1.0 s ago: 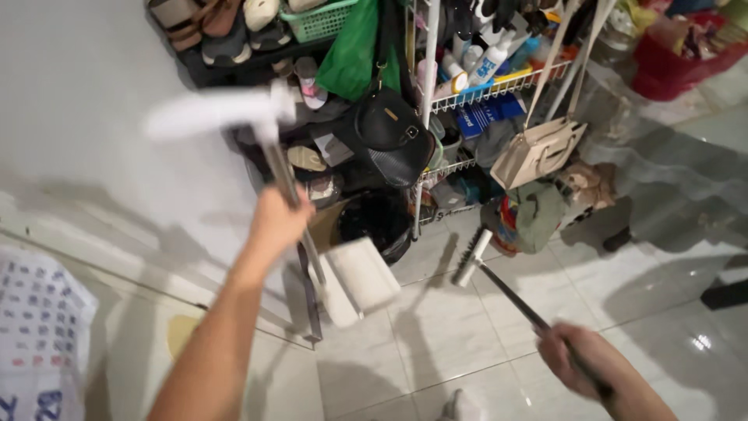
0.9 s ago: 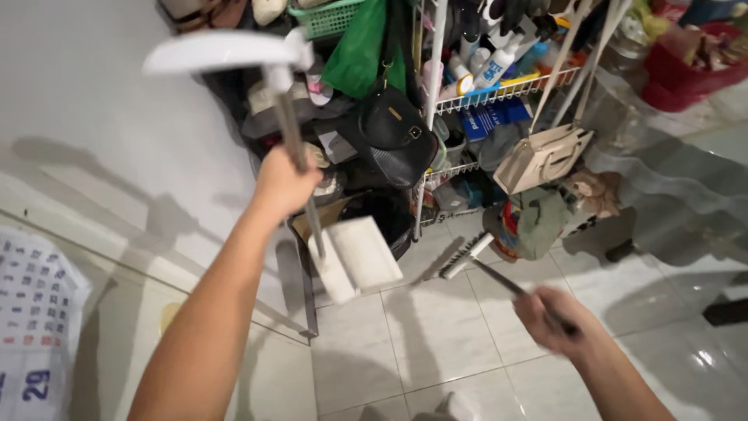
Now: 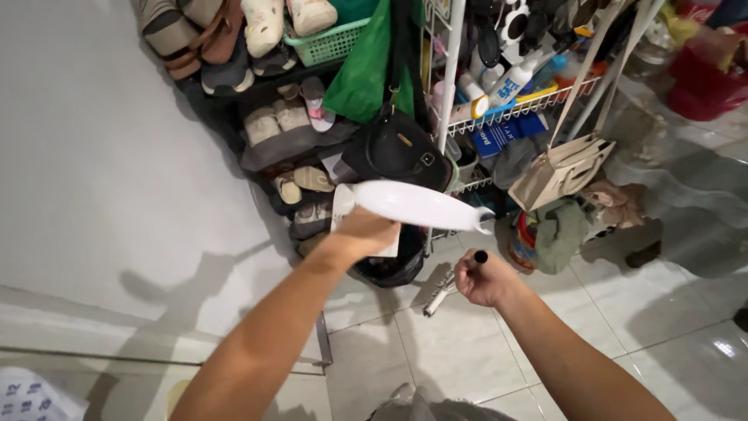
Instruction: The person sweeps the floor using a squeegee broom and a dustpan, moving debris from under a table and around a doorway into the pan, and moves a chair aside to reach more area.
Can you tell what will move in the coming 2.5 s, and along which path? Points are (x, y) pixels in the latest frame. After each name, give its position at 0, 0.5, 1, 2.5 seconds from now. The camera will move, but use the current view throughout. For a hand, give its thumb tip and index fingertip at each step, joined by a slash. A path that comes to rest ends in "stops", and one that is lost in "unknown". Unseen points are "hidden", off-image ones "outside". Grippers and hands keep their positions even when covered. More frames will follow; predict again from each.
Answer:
white long-handled dustpan: (346, 207) (366, 225) (375, 220) (396, 251)
squeegee broom with dark handle: (450, 284) (432, 289) (473, 316) (483, 335)
left hand: (398, 216)/(406, 205) (418, 266)/(432, 266) (392, 303)/(401, 304) (379, 326)/(382, 330)
right hand: (465, 255)/(473, 262) (474, 276)/(468, 279) (490, 300)/(496, 305) (496, 327)/(501, 326)

